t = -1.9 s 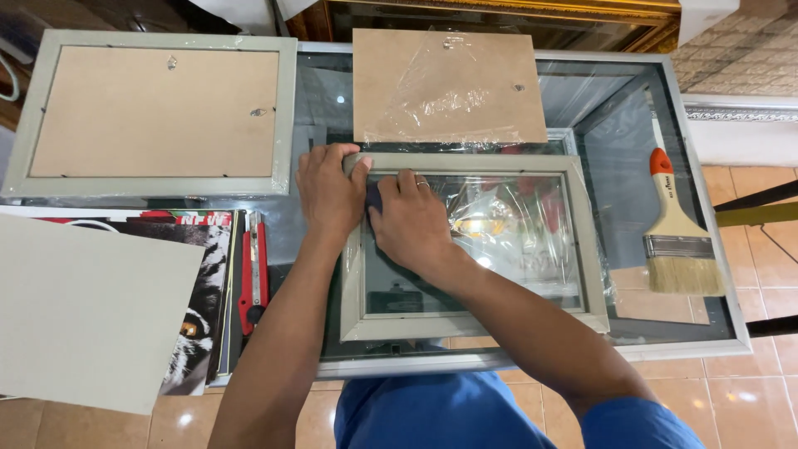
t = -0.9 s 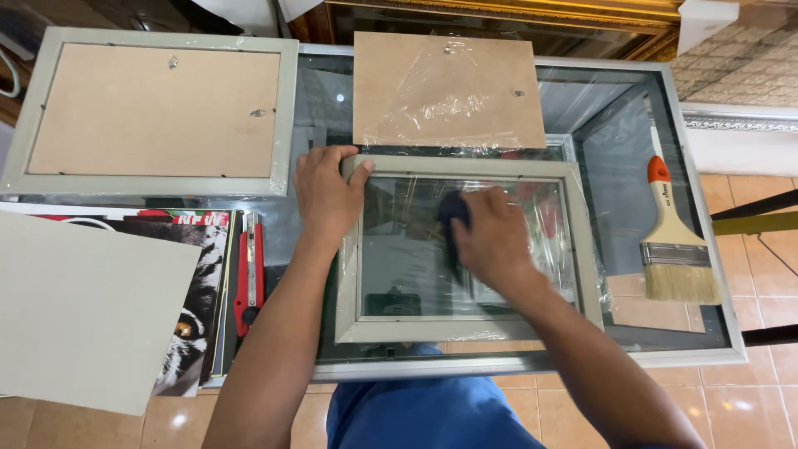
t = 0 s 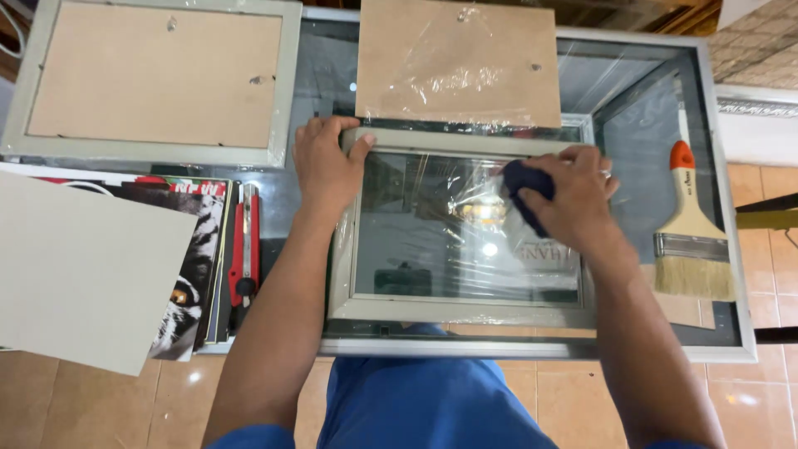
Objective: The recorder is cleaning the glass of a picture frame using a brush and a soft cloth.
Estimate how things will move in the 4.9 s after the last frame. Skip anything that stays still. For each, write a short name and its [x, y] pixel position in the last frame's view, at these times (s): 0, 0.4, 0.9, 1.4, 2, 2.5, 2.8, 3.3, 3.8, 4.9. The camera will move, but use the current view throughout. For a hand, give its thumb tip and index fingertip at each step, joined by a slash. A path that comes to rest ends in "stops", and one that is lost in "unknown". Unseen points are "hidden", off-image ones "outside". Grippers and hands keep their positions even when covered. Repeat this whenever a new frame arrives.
dark navy cloth: [527, 192] [538, 199] [541, 198] [453, 231] [464, 185] [554, 189] [551, 245] [381, 247] [511, 205] [378, 185]
right hand: [524, 198]/[527, 165] [532, 200]/[536, 173] [535, 202]/[534, 176] [461, 249]/[446, 219] [469, 188]/[463, 162] [558, 199]/[547, 170] [564, 267]/[542, 237] [392, 269]/[368, 244] [505, 221]/[521, 193] [381, 200]/[377, 174]

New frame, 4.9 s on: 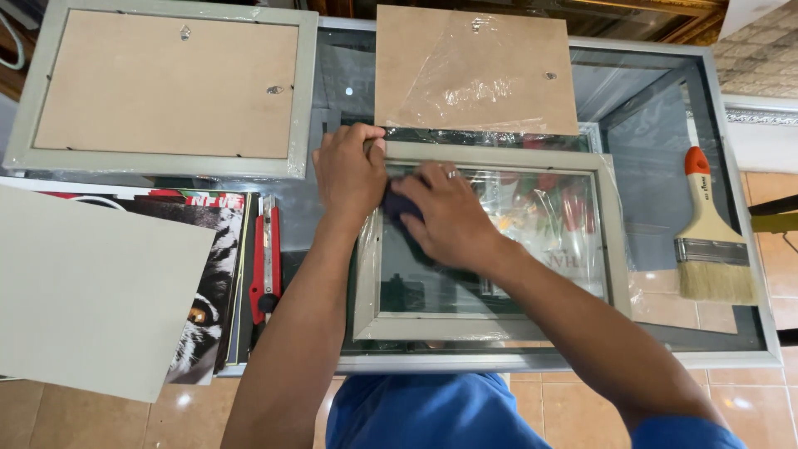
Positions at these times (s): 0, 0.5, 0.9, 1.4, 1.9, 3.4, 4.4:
dark navy cloth: [400, 203] [492, 205] [491, 228] [491, 217] [450, 199] [404, 226] [415, 252]
left hand: [382, 144]/[380, 141] [420, 136]/[401, 116] [494, 218]/[486, 178] [494, 210]/[487, 179] [457, 173]/[442, 159] [405, 210]/[375, 207] [420, 241]/[390, 239]
right hand: [404, 219]/[399, 191] [485, 204]/[497, 160] [501, 226]/[501, 192] [496, 219]/[496, 193] [511, 201]/[520, 158] [610, 163]/[599, 154] [606, 163]/[598, 158]

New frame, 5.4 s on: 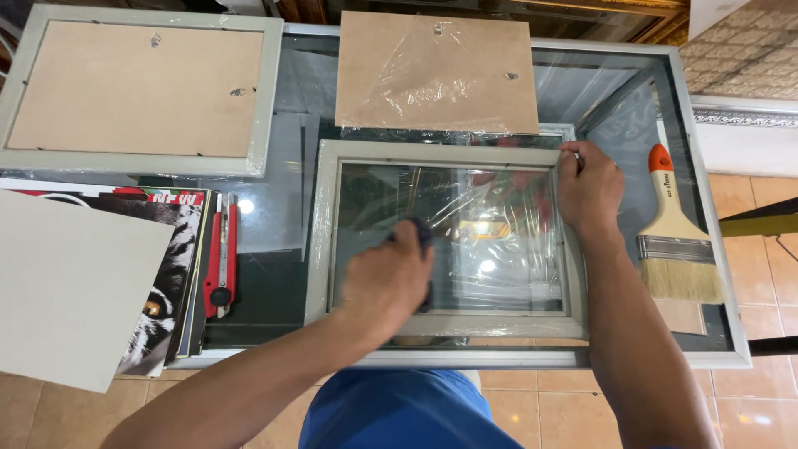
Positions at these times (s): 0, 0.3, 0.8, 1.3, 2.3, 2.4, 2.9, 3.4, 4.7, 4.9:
dark navy cloth: [421, 256] [553, 263] [385, 200] [541, 207] [528, 152] [552, 164] [512, 187] [351, 195] [556, 240] [419, 234]
left hand: [427, 254]/[403, 251] [569, 258]/[544, 239] [387, 183]/[360, 180] [549, 181]/[534, 175] [538, 153]/[509, 137] [535, 168]/[535, 151] [335, 143]/[331, 146] [335, 142]/[334, 141] [343, 140]/[341, 146] [346, 140]/[341, 144]
right hand: [567, 158]/[559, 153] [568, 158]/[559, 151] [572, 155]/[560, 147] [571, 158]/[559, 146] [527, 190]/[546, 125] [545, 173]/[568, 121] [509, 203]/[528, 179] [367, 209]/[352, 184] [553, 249]/[568, 226] [421, 242]/[437, 226]

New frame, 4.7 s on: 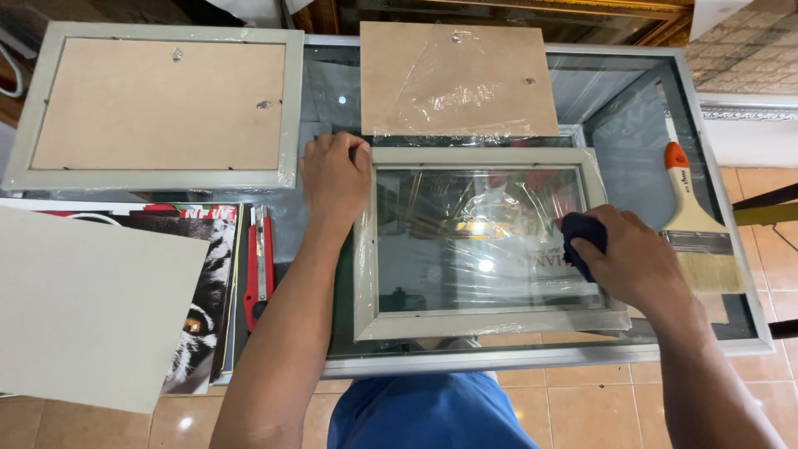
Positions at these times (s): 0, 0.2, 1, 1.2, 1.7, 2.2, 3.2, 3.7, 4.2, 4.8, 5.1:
dark navy cloth: [581, 239] [444, 238] [390, 181] [385, 205] [384, 186] [567, 186] [436, 269] [435, 262] [556, 223] [565, 201] [401, 189]
left hand: [364, 147]/[361, 152] [367, 147]/[361, 150] [366, 147]/[361, 151] [366, 148]/[359, 151] [369, 146]/[360, 153] [377, 152]/[363, 149] [381, 152]/[365, 148] [380, 150]/[361, 147] [384, 152]/[365, 148] [383, 150]/[367, 147] [377, 145]/[367, 149]
right hand: [580, 248]/[592, 225] [447, 246]/[460, 229] [399, 195]/[400, 170] [399, 222]/[390, 199] [395, 198]/[390, 175] [578, 189]/[565, 172] [453, 291]/[429, 271] [438, 278]/[429, 251] [547, 229]/[570, 211] [561, 205]/[580, 187] [406, 197]/[404, 174]

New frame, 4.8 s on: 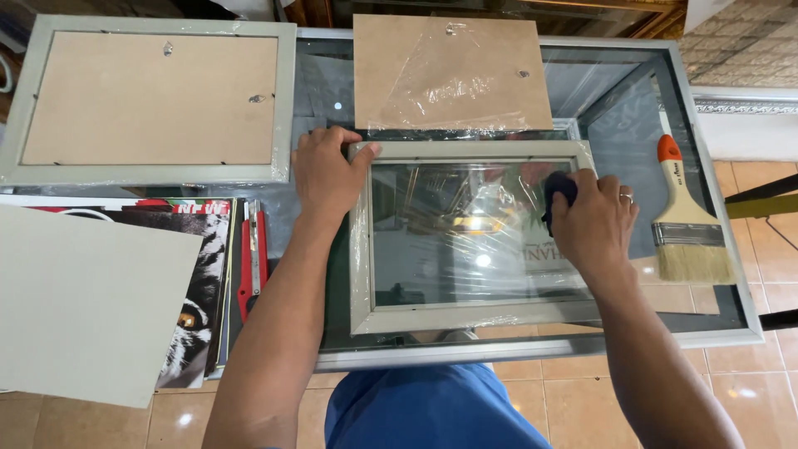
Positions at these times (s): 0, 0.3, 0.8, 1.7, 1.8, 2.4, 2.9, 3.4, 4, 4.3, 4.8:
dark navy cloth: [559, 197] [394, 187] [407, 287] [569, 262] [577, 291] [441, 253] [402, 201] [535, 182] [552, 185] [406, 184] [551, 184]
right hand: [555, 201]/[574, 183] [399, 195]/[396, 172] [416, 301]/[406, 283] [574, 265]/[556, 246] [590, 302]/[571, 284] [449, 264]/[439, 242] [401, 217]/[412, 200] [535, 185]/[554, 175] [552, 185]/[572, 175] [403, 196]/[416, 181] [548, 187]/[572, 179]

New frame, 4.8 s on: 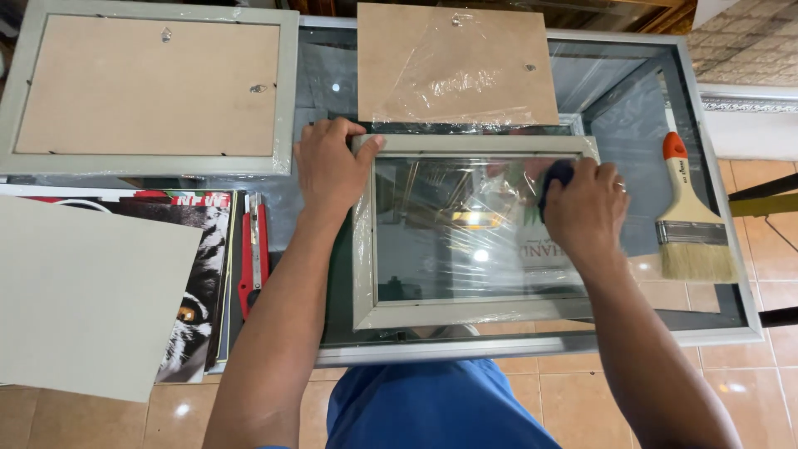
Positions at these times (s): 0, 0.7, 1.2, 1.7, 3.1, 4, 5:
dark navy cloth: [556, 182] [542, 194] [551, 225] [388, 241] [471, 238] [484, 221] [442, 247]
right hand: [553, 185]/[577, 177] [536, 202]/[557, 191] [543, 232]/[564, 211] [387, 264]/[395, 227] [486, 261]/[479, 237] [507, 236]/[501, 202] [462, 282]/[447, 240]

